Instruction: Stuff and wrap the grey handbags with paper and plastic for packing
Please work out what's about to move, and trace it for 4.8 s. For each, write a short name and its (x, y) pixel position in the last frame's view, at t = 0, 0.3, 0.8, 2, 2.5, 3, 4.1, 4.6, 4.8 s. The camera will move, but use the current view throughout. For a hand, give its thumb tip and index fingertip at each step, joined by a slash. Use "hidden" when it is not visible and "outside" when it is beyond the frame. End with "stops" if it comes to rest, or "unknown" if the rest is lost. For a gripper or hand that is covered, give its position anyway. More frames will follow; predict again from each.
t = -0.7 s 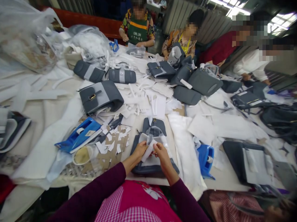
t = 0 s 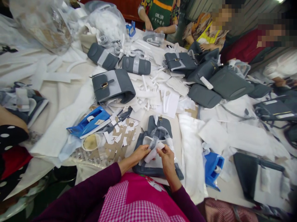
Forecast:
grey handbag: (157, 151) (156, 150) (156, 150) (155, 154) (159, 162) (161, 162) (156, 166) stops
white paper wrapping strip: (154, 152) (152, 149) (152, 147) (145, 148) (152, 149) (152, 150) hidden hidden hidden
brown cardboard strip: hidden hidden hidden (123, 132) (147, 125) (164, 137) (119, 132) (120, 130) (120, 130)
left hand: (154, 150)/(155, 151) (152, 150)/(154, 151) (153, 150)/(153, 152) (152, 151)/(151, 153) (153, 153)/(152, 154) stops

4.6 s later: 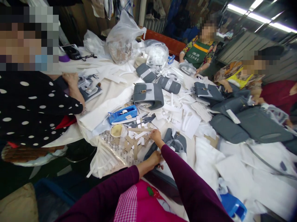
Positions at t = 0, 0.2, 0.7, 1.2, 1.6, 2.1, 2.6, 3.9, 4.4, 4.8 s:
grey handbag: (169, 170) (168, 169) (171, 170) (173, 167) (176, 166) (172, 165) (174, 167) (174, 170) stops
brown cardboard strip: (146, 138) (150, 137) (161, 141) (170, 161) (179, 170) (175, 162) hidden hidden hidden hidden
left hand: (169, 156)/(168, 158) (168, 159)/(166, 160) (169, 158)/(167, 159) (170, 159)/(168, 160) (170, 157)/(167, 159) (167, 155)/(162, 152) (168, 157)/(166, 158) (170, 158)/(168, 157) (172, 156)/(169, 159) (169, 156)/(167, 157)
right hand: (152, 134)/(150, 135) (155, 133)/(154, 132) (171, 143)/(172, 142) (178, 171)/(176, 170) (186, 177)/(186, 179) (173, 165)/(172, 162) unknown

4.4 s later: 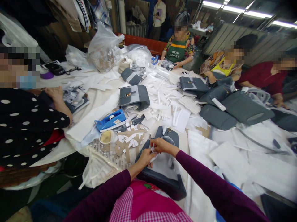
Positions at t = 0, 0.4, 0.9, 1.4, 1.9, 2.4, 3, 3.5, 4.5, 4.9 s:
grey handbag: (163, 168) (163, 167) (162, 167) (167, 165) (166, 165) (170, 162) (168, 166) (162, 165) (161, 161) (161, 160)
white paper wrapping strip: (153, 151) (152, 153) (154, 154) (161, 152) (161, 152) (162, 154) (162, 152) (157, 150) stops
piece of clear tape: hidden hidden hidden hidden hidden outside outside (156, 149) hidden hidden
left hand: (159, 153)/(157, 157) (157, 154)/(156, 155) (157, 156)/(156, 156) (159, 155)/(157, 156) (163, 156)/(158, 153) (163, 159)/(158, 155) (161, 156)/(156, 153) (159, 155)/(155, 147) (156, 155)/(155, 153) (157, 156)/(157, 152)
right hand: (156, 150)/(152, 149) (154, 150)/(152, 151) (160, 155)/(155, 156) (177, 159)/(170, 152) outside outside outside (158, 152)/(159, 156) (156, 155)/(157, 151) (158, 155)/(158, 152)

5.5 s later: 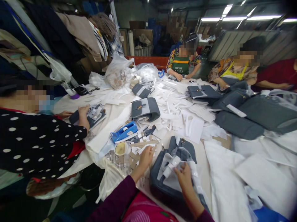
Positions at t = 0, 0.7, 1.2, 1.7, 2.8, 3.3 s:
grey handbag: (179, 176) (176, 177) (176, 177) (176, 177) (185, 179) (185, 180)
white paper wrapping strip: (172, 166) hidden hidden hidden (179, 162) (178, 163)
brown cardboard strip: (145, 144) (159, 143) (155, 151) hidden hidden hidden
left hand: (152, 153)/(154, 149) (150, 142)/(152, 142) (152, 153)/(155, 155) unknown
right hand: (175, 166)/(181, 160) (167, 153)/(164, 146) (158, 155)/(156, 154) (148, 157)/(147, 157) (209, 198)/(205, 196) (213, 193)/(208, 189)

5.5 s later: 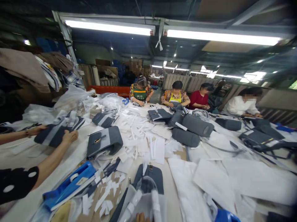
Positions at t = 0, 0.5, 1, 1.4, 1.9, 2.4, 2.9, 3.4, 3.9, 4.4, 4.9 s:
grey handbag: (145, 200) (163, 218) outside outside outside outside (165, 212) (156, 204) (152, 203) (151, 200) (153, 207)
left hand: outside/(156, 221) (148, 205)/(151, 205) outside (137, 211)/(136, 204) (176, 198)/(171, 187) (180, 195)/(173, 192) (174, 187)/(171, 189) (165, 181)/(161, 182) (162, 178)/(158, 179) (163, 179)/(160, 179) (166, 183)/(164, 183)

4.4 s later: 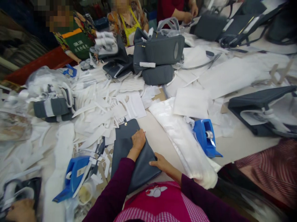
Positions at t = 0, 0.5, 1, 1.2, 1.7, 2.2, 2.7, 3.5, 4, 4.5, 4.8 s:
grey handbag: (135, 157) (141, 158) (142, 160) (141, 166) (138, 168) (140, 164) (136, 170) (134, 168) stops
left hand: (144, 133)/(143, 134) (148, 133)/(147, 134) (153, 160)/(149, 154) (154, 161)/(151, 155) (154, 161)/(151, 156) (156, 161)/(155, 155) (153, 167)/(149, 158) (149, 166)/(147, 158) (146, 165)/(148, 158) (143, 169)/(142, 163) (128, 189)/(129, 186)
right hand: (152, 164)/(150, 158) (151, 158)/(148, 155) (150, 154)/(147, 154) (125, 156)/(121, 149) (131, 190)/(128, 198) (139, 200)/(136, 203) (125, 185)/(130, 179) (127, 179)/(125, 173) (129, 171)/(127, 169) (128, 168)/(127, 167) (126, 168)/(127, 166)

